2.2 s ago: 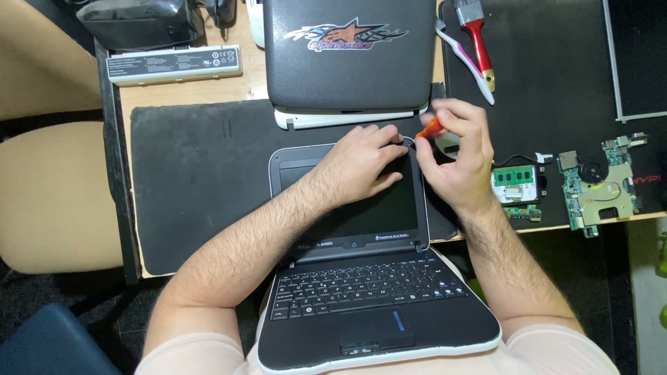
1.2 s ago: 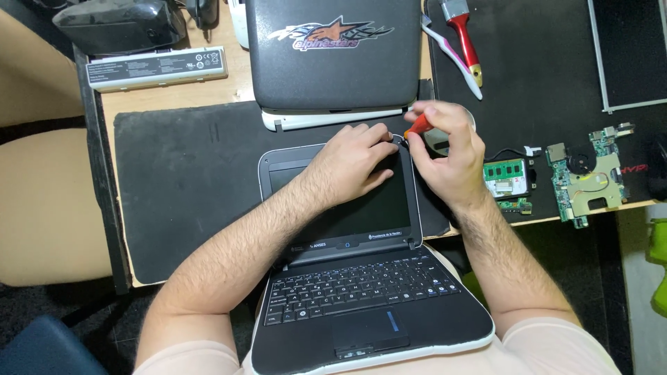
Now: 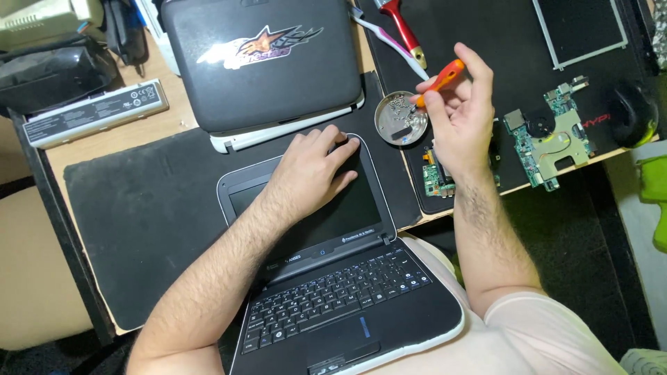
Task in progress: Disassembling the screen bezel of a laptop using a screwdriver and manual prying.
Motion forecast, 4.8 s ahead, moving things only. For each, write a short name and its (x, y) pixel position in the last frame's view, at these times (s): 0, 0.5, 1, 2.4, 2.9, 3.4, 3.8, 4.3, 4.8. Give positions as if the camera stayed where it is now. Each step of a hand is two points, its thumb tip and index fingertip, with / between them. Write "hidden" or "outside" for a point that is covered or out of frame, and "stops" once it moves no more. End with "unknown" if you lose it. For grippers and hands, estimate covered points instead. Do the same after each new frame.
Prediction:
orange-handled screwdriver: (439, 82) (440, 83) (430, 84) (226, 142) (226, 138) (221, 142) (221, 142) (220, 144) (218, 149)
left hand: (351, 174)/(355, 141) (351, 175)/(355, 140) (352, 175)/(355, 141) (220, 198)/(218, 186) (227, 187)/(222, 188) (224, 184)/(225, 185) stops
right hand: (429, 92)/(455, 48) (429, 95)/(455, 54) (417, 97)/(440, 58) (224, 148)/(215, 105) (224, 146)/(216, 104) (223, 155)/(213, 114) (221, 155)/(213, 115) (221, 157)/(212, 118) (218, 162)/(209, 126)

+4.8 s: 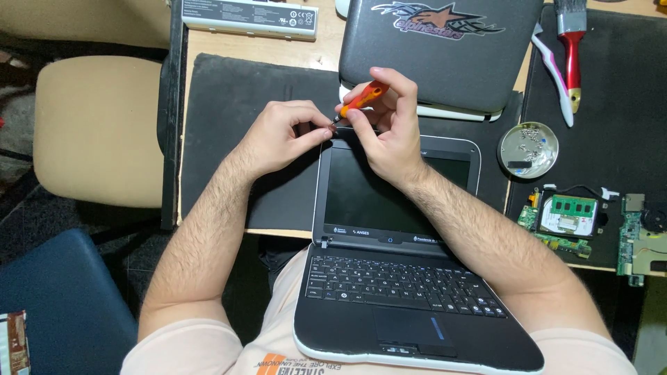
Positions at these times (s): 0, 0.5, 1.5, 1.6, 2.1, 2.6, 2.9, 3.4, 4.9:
orange-handled screwdriver: (361, 100) (360, 103) (358, 105) (358, 105) (352, 108) (343, 117) (338, 121) (336, 121) (331, 119)
left hand: (330, 132)/(332, 133) (331, 132)/(333, 132) (327, 133)/(334, 132) (327, 133)/(334, 132) (316, 137)/(324, 125) (323, 145)/(322, 143) (324, 145)/(327, 142) (323, 145)/(325, 140) (337, 130)/(332, 134)
right hand: (349, 112)/(371, 74) (350, 112)/(372, 77) (348, 117)/(371, 74) (347, 119)/(368, 76) (347, 120)/(364, 80) (339, 124)/(343, 93) (334, 128)/(335, 102) (331, 128)/(327, 105) (317, 125)/(323, 106)

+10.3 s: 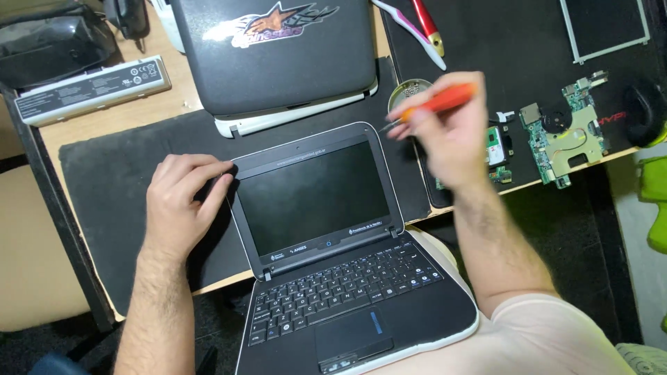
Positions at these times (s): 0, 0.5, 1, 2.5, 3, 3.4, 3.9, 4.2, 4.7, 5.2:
orange-handled screwdriver: (432, 105) (477, 92) (469, 93) (449, 90) (316, 160) (310, 170) (300, 191) (283, 201) (267, 225) (262, 239)
left hand: (228, 172)/(230, 164) (244, 197)/(234, 179) (251, 196)/(235, 172) (244, 196)/(229, 180) (293, 213)/(281, 201) (288, 203)/(283, 206) (290, 203)/(283, 206) (285, 205)/(283, 204) (233, 251)/(236, 249) (235, 269)/(254, 274)
right hand: (414, 108)/(434, 92) (461, 94)/(474, 80) (454, 97)/(472, 79) (437, 88)/(451, 64) (310, 169)/(310, 132) (304, 181)/(303, 145) (298, 204)/(298, 170) (282, 212)/(279, 194) (272, 240)/(252, 198) (267, 252)/(247, 217)

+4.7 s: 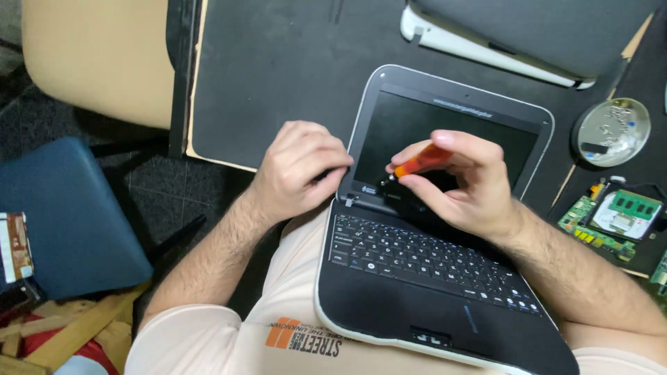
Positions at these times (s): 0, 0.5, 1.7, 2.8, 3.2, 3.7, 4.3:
orange-handled screwdriver: (418, 162) (381, 169) (353, 214) hidden hidden hidden hidden
left hand: (347, 162)/(352, 163) (342, 182)/(348, 197) (345, 185)/(340, 202) (371, 213)/(356, 208) (365, 211)/(341, 212) (366, 214)/(343, 209) (370, 217)/(345, 210)
right hand: (402, 179)/(435, 127) (373, 183)/(387, 139) (358, 220)/(337, 225) (353, 225)/(357, 217) (348, 239)/(345, 232) (352, 223)/(351, 221) (347, 230)/(340, 227)

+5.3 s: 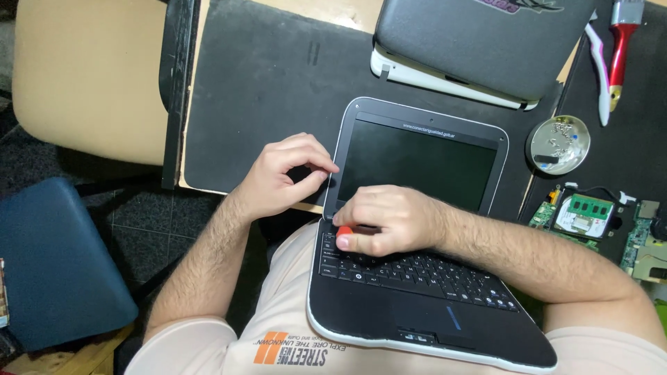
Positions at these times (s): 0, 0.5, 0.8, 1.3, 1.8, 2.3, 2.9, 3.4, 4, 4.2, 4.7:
orange-handled screwdriver: (344, 231) (344, 230) (466, 194) outside (638, 128) (648, 131) (540, 223) (507, 221) (507, 225) stops
left hand: (327, 170)/(339, 172) (334, 169)/(343, 172) (355, 151)/(365, 146) (474, 178)/(498, 164) (473, 190)/(494, 164) (473, 189)/(493, 163) (456, 234)/(450, 226) (447, 239)/(437, 237) (453, 240)/(444, 240) (454, 241)/(445, 241) (454, 239)/(453, 238)
right hand: (342, 239)/(335, 237) (344, 242)/(326, 241) (423, 216)/(406, 201) (628, 130)/outside (607, 128)/outside (616, 130)/outside (511, 223)/(569, 209) (484, 222)/(535, 201) (482, 223)/(534, 205) (483, 225)/(535, 208) (483, 228)/(535, 212)

